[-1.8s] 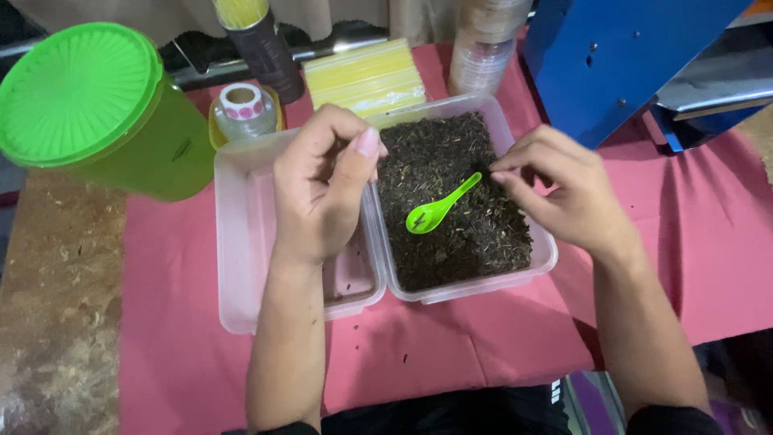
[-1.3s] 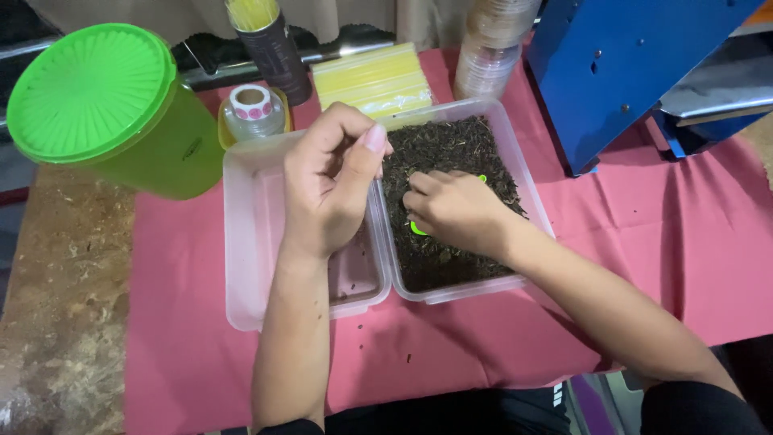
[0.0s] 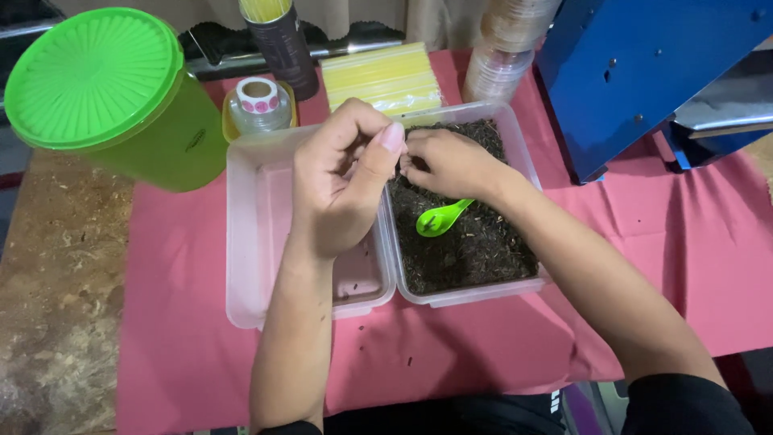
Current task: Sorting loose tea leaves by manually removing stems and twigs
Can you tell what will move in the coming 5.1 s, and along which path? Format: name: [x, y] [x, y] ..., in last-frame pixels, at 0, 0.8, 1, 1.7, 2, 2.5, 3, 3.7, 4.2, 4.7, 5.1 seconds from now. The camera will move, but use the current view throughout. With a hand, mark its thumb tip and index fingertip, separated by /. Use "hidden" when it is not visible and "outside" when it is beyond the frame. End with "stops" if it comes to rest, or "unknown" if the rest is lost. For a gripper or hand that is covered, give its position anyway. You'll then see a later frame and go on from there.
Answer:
pale tea stem: hidden hidden hidden hidden [413, 116] [455, 140] [449, 149] [450, 147] [381, 102] [376, 128] [403, 137]
left hand: [394, 131]/[390, 159] [378, 126]/[385, 152] [379, 129]/[383, 154] [382, 126]/[385, 154] [382, 123]/[384, 149] [432, 154]/[433, 149] [427, 156]/[427, 157] [422, 150]/[425, 153] [356, 110]/[361, 127] [351, 116]/[362, 148] [376, 126]/[385, 159]
right hand: [409, 171]/[415, 171] [392, 143]/[397, 139] [382, 145]/[389, 146] [411, 126]/[405, 130] [424, 115]/[420, 117] [473, 135]/[479, 123] [461, 152]/[472, 132] [464, 155]/[477, 132] [592, 80]/[605, 70] [607, 67]/[616, 67] [510, 131]/[510, 126]

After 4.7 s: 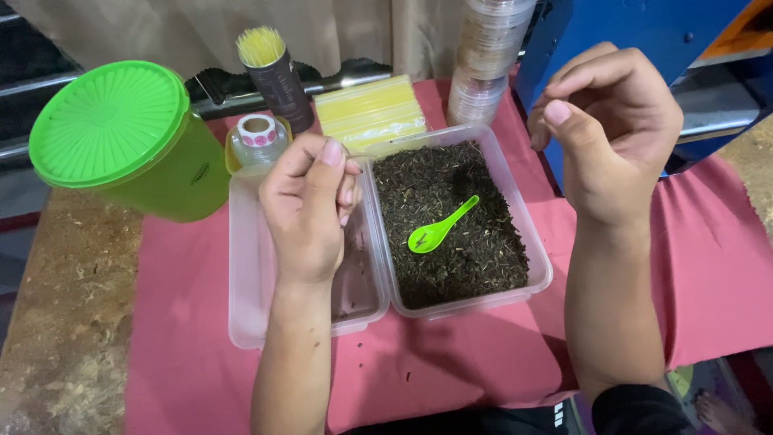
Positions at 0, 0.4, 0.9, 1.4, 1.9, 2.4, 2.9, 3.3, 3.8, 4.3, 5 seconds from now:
pale tea stem: [356, 156] [377, 164] [412, 179] hidden hidden hidden hidden [444, 177] [441, 181] [433, 172] [424, 177]
left hand: [334, 147]/[345, 174] [355, 155]/[366, 183] [397, 168]/[399, 196] [396, 163]/[383, 177] [352, 154]/[367, 173] [361, 150]/[365, 180] [398, 171]/[386, 191] [425, 193]/[420, 178] [414, 183]/[415, 188] [406, 178]/[412, 188] [404, 180]/[404, 180]
right hand: [549, 94]/[558, 94] [470, 152]/[472, 149] [430, 180]/[434, 169] [494, 138]/[504, 130] [524, 128]/[522, 125] [524, 125]/[515, 135] [500, 136]/[495, 159] [458, 161]/[464, 178] [450, 170]/[457, 184] [436, 173]/[441, 163] [438, 177]/[443, 166]

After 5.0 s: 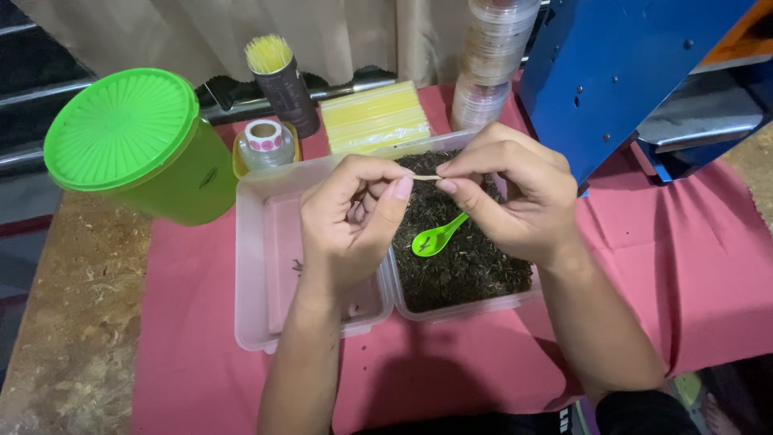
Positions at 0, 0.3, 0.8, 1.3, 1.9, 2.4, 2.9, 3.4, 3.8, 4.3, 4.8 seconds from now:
pale tea stem: [425, 178] [448, 200] [478, 198] [472, 205] [427, 240] stops
left hand: [407, 182]/[407, 182] [350, 173]/[350, 168] [336, 165]/[338, 169] [316, 160]/[323, 163] [310, 158]/[317, 163] [323, 158]/[327, 162] [320, 159]/[326, 162] [322, 157]/[329, 162] [316, 154]/[324, 161] [335, 157]/[338, 168] [342, 155]/[341, 162]
right hand: [441, 179]/[445, 169] [469, 201]/[460, 199] [494, 196]/[492, 198] [493, 199]/[487, 199] [496, 187]/[490, 193] [520, 155]/[509, 164] [493, 148]/[485, 145] [480, 154]/[471, 147] [477, 160]/[472, 152] [480, 154]/[476, 156] [495, 133]/[491, 136]

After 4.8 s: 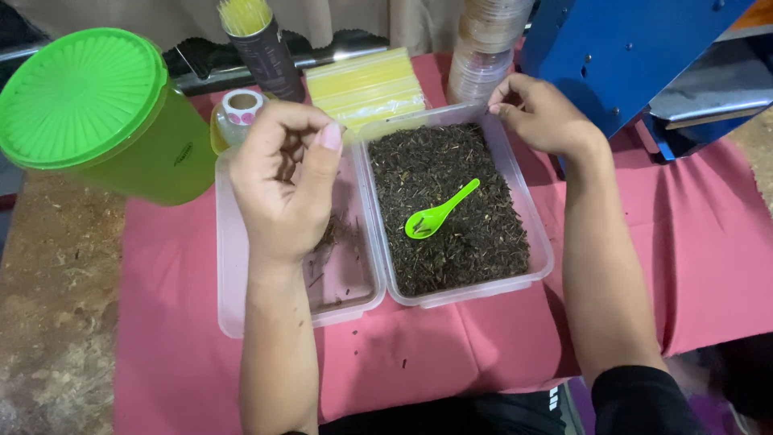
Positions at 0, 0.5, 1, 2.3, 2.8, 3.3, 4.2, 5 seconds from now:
curved brown tea twig: hidden [471, 125] [433, 164] [430, 161] [431, 167] [432, 166] [431, 172] [362, 112]
left hand: [332, 129]/[330, 136] [363, 134]/[359, 137] [411, 168]/[417, 150] [405, 168]/[412, 176] [404, 165]/[409, 170] [411, 177]/[412, 170] [406, 174]/[409, 180] [348, 130]/[365, 147]
right hand: [496, 106]/[493, 109] [468, 126]/[471, 122] [446, 166]/[442, 158] [442, 157]/[448, 152] [449, 155]/[454, 156] [450, 154]/[454, 157] [454, 150]/[455, 179] [490, 130]/[472, 168]

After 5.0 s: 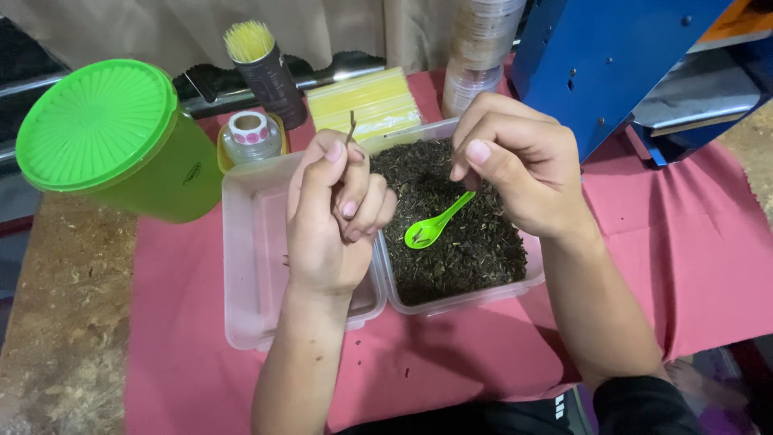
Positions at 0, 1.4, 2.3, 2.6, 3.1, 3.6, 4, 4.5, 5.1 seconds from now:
curved brown tea twig: [351, 129] [412, 178] [602, 63] [598, 56] [579, 64] [426, 169] [427, 184] [399, 168] [376, 159]
left hand: [340, 146]/[355, 161] [389, 164]/[396, 204] [317, 148]/[329, 174] [327, 150]/[339, 179] [368, 158]/[373, 184] [405, 187]/[402, 170] [405, 188]/[406, 182] [373, 171]/[373, 172] [350, 162]/[354, 171]
right hand: [469, 142]/[456, 177] [427, 180]/[434, 167] [590, 88]/[572, 93] [604, 89]/[573, 93] [594, 91]/[554, 109] [451, 155]/[455, 176] [446, 168]/[447, 189] [489, 128]/[482, 158] [518, 106]/[511, 140]

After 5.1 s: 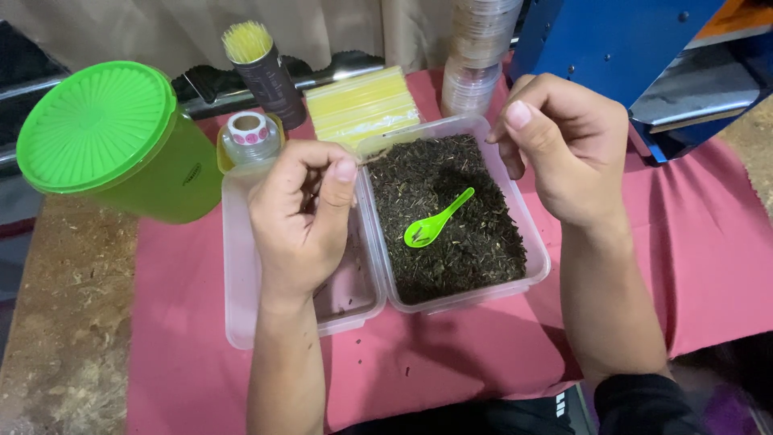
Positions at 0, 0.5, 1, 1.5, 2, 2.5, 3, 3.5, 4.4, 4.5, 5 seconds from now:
curved brown tea twig: [372, 158] [397, 175] [410, 172] [450, 138] [449, 143] [452, 148] [454, 160] [443, 168] [428, 175] [429, 174] [433, 171]
left hand: [346, 162]/[350, 171] [370, 164]/[373, 184] [385, 171]/[385, 183] [337, 151]/[341, 165] [340, 153]/[341, 167] [342, 153]/[343, 169] [358, 157]/[356, 178] [378, 172]/[382, 186] [422, 181]/[416, 187] stops
right hand: [514, 104]/[507, 139] [445, 165]/[440, 156] [423, 176]/[427, 172] [470, 133]/[475, 135] [472, 142]/[475, 158] [483, 135]/[478, 175] [482, 137]/[481, 183] [467, 146]/[468, 192] [431, 181]/[434, 176] [434, 179]/[436, 177] [438, 173]/[444, 167]

